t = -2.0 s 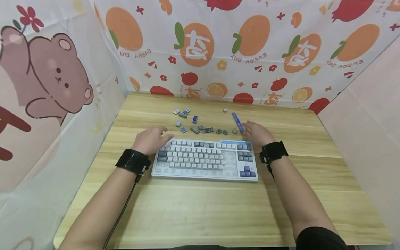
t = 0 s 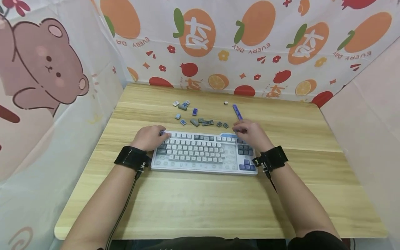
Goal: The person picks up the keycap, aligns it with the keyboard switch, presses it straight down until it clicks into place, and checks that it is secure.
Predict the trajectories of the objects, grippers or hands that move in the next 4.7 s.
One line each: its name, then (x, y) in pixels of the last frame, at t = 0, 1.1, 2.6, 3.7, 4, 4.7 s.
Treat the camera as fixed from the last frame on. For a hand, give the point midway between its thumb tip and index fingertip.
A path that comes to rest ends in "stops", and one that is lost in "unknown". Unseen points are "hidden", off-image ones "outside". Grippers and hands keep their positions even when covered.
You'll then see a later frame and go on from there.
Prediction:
small gray keycap: (235, 130) (231, 164) stops
right hand: (224, 132) (218, 166) (219, 165) (218, 168) (216, 170) (201, 125)

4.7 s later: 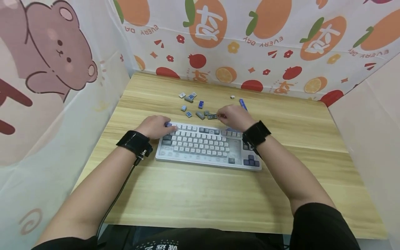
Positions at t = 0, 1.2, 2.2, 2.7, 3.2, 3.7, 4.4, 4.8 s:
long gray Shift keycap: (212, 117) (213, 117) (221, 136) (225, 137) (239, 143) (237, 149) (236, 147) (236, 153)
left hand: (162, 125) (162, 125) (208, 135) (212, 137) (209, 144) (209, 149) (208, 149) (212, 152)
right hand: (207, 119) (202, 120) (205, 138) (215, 138) (229, 142) (227, 150) (227, 148) (227, 155)

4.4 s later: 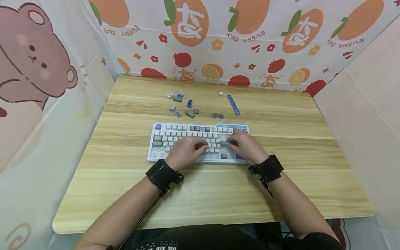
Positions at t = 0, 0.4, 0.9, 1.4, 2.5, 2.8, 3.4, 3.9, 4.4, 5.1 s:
left hand: (198, 148) (202, 150) (213, 152) (213, 150) (213, 151) (214, 148) (215, 148) (213, 150) (212, 151) (210, 143)
right hand: (217, 145) (217, 152) stops

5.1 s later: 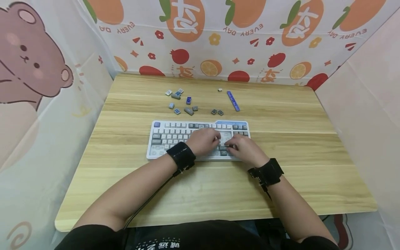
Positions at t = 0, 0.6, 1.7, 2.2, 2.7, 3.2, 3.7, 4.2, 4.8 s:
wide gray Enter keycap: (189, 111) (189, 111) (194, 110) (210, 123) (220, 136) (226, 134) (226, 137) (226, 143) (227, 143)
left hand: (209, 140) (180, 108) (183, 111) (202, 124) (210, 137) (210, 136) (210, 139) (213, 144) (214, 142)
right hand: (215, 148) (215, 149) (220, 144) (216, 142) (212, 137) (220, 134) (219, 137) (219, 142) (218, 142)

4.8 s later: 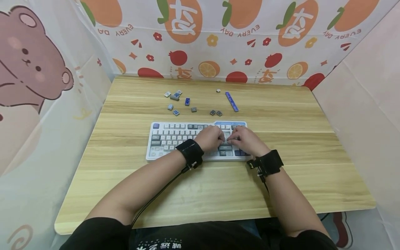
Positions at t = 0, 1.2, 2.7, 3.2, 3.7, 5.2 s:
left hand: (213, 142) (212, 144) (213, 154) (188, 131) (154, 144) (155, 146)
right hand: (218, 142) (217, 144) (215, 146) (215, 146) (212, 134) (208, 117)

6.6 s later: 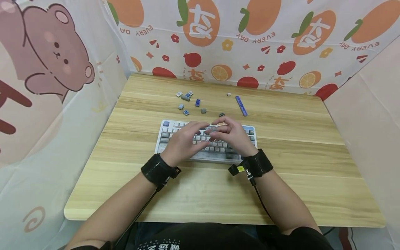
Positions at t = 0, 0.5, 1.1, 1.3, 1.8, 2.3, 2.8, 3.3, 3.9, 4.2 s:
small gray keycap: (209, 129) (208, 131) (207, 132) (209, 134) (219, 137) (233, 146) (236, 155) stops
left hand: (200, 134) (200, 133) (199, 132) (201, 135) (210, 135) (218, 150) (222, 159) stops
right hand: (202, 130) (201, 131) (199, 134) (200, 135) (208, 140) (224, 148) (227, 157) stops

